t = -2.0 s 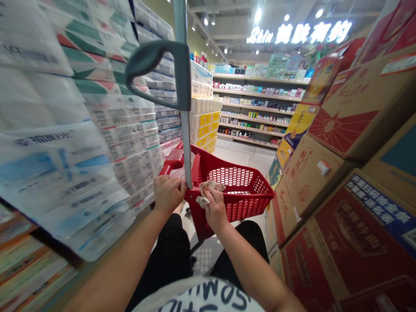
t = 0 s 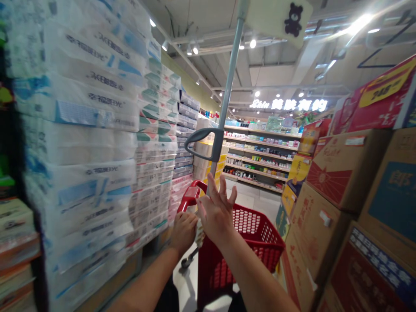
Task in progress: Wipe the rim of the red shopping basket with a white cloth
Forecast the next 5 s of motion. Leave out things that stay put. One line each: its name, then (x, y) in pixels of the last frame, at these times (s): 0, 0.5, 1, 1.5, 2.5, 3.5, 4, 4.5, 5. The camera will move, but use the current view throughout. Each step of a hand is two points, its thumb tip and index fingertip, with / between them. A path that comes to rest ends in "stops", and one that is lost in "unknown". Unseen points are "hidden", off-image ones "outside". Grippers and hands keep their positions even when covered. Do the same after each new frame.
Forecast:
red shopping basket cart: (235, 232) (231, 232) (230, 230) (229, 227) (220, 228) stops
white cloth: (200, 227) (200, 227) (210, 198) (208, 218) (202, 232) (196, 240) (194, 246) (201, 233) (207, 228)
left hand: (196, 221)/(198, 228) (200, 221)/(201, 224) (202, 222)/(204, 221) (204, 222)/(204, 223) (194, 218)/(193, 222) stops
right hand: (201, 202)/(198, 205) (202, 235)/(199, 220) (214, 204)/(209, 196) (213, 217)/(206, 207) (209, 235)/(199, 225) (199, 243)/(193, 236) (199, 245)/(192, 239) (207, 238)/(200, 227) (210, 231)/(208, 218)

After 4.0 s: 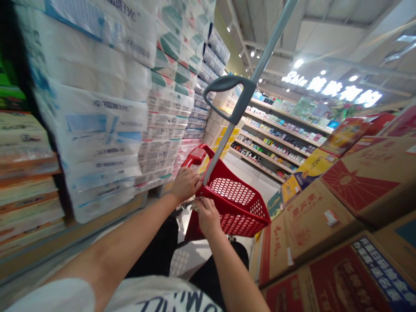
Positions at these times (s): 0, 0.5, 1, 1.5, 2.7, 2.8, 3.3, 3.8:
white cloth: (196, 205) (205, 196) (210, 193) (205, 197) (198, 204) (198, 204) (194, 209) (197, 205)
right hand: (200, 205)/(194, 198) (209, 202)/(205, 191) (213, 197)/(214, 185) (210, 201)/(208, 190) (200, 207)/(197, 201) stops

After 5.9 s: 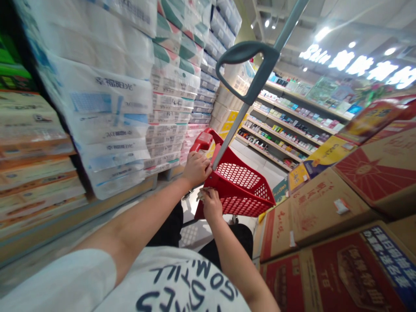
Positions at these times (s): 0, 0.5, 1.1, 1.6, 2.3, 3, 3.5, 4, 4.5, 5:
white cloth: (202, 193) (203, 200) (208, 192) (214, 181) (214, 175) (220, 181) (225, 185) (227, 183) (228, 183) (222, 180)
right hand: (205, 200)/(200, 192) (207, 201)/(200, 194) (214, 196)/(208, 186) (219, 186)/(214, 176) (218, 182)/(215, 171) (220, 183)/(219, 175) (227, 187)/(225, 181) (227, 185)/(225, 178) (228, 188)/(227, 183) (222, 185)/(221, 176)

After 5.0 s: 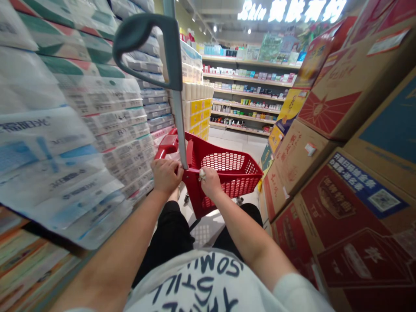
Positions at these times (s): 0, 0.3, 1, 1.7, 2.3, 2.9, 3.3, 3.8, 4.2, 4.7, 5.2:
white cloth: (202, 174) (218, 180) (215, 188) (202, 197) (215, 190) (203, 198) (214, 173) (228, 180) (225, 180) (222, 178) (233, 180)
left hand: (181, 168)/(181, 170) (181, 171)/(182, 171) (201, 175)/(207, 171) (200, 176)/(205, 172) (202, 176)/(207, 172) (205, 177)/(208, 171) (205, 178)/(209, 172) (208, 182)/(210, 175) (204, 175)/(205, 171) (203, 168)/(201, 170) (201, 168)/(199, 170)
right hand: (205, 178)/(200, 171) (221, 183)/(216, 174) (217, 191)/(215, 184) (204, 199)/(200, 196) (217, 192)/(212, 186) (205, 201)/(201, 196) (214, 177)/(213, 169) (229, 182)/(227, 179) (228, 183)/(225, 177) (224, 183)/(221, 173) (238, 183)/(231, 179)

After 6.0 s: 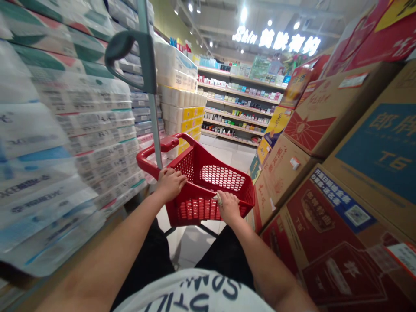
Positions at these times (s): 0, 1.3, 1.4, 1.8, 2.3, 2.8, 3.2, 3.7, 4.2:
red shopping basket cart: (205, 184) (202, 184) (203, 185) (202, 187) (199, 187) (191, 186) (191, 188) (187, 190) (187, 188)
white cloth: (218, 198) (205, 196) (209, 198) (234, 206) (230, 208) (223, 210) (224, 211) (217, 215) (215, 210)
left hand: (186, 180)/(186, 183) (184, 183)/(183, 184) (184, 183)/(183, 184) (184, 184)/(183, 185) (179, 183)/(180, 185) (172, 182)/(173, 185) (171, 182)/(172, 185) (164, 184)/(164, 186) (165, 183)/(164, 185)
right hand: (221, 203)/(218, 191) (205, 198)/(207, 189) (211, 200)/(211, 193) (234, 206)/(234, 200) (230, 208)/(231, 201) (224, 209)/(224, 202) (224, 211)/(225, 204) (218, 215)/(218, 206) (215, 210)/(214, 202)

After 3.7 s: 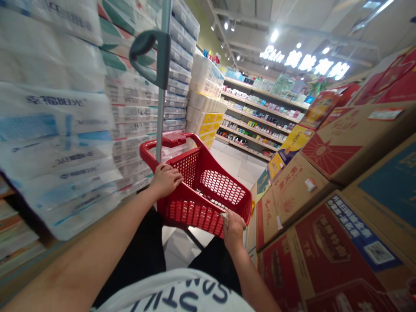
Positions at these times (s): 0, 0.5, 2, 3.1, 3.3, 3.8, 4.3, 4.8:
white cloth: (226, 218) (225, 213) (189, 197) (187, 206) (186, 199) (186, 205) (190, 203) (194, 209)
right hand: (227, 219)/(227, 210) (225, 214)/(225, 205) (188, 208)/(184, 201) (186, 211)/(183, 207) (186, 210)/(184, 207) (187, 212)/(185, 209) (191, 213)/(189, 211) (196, 217)/(193, 214)

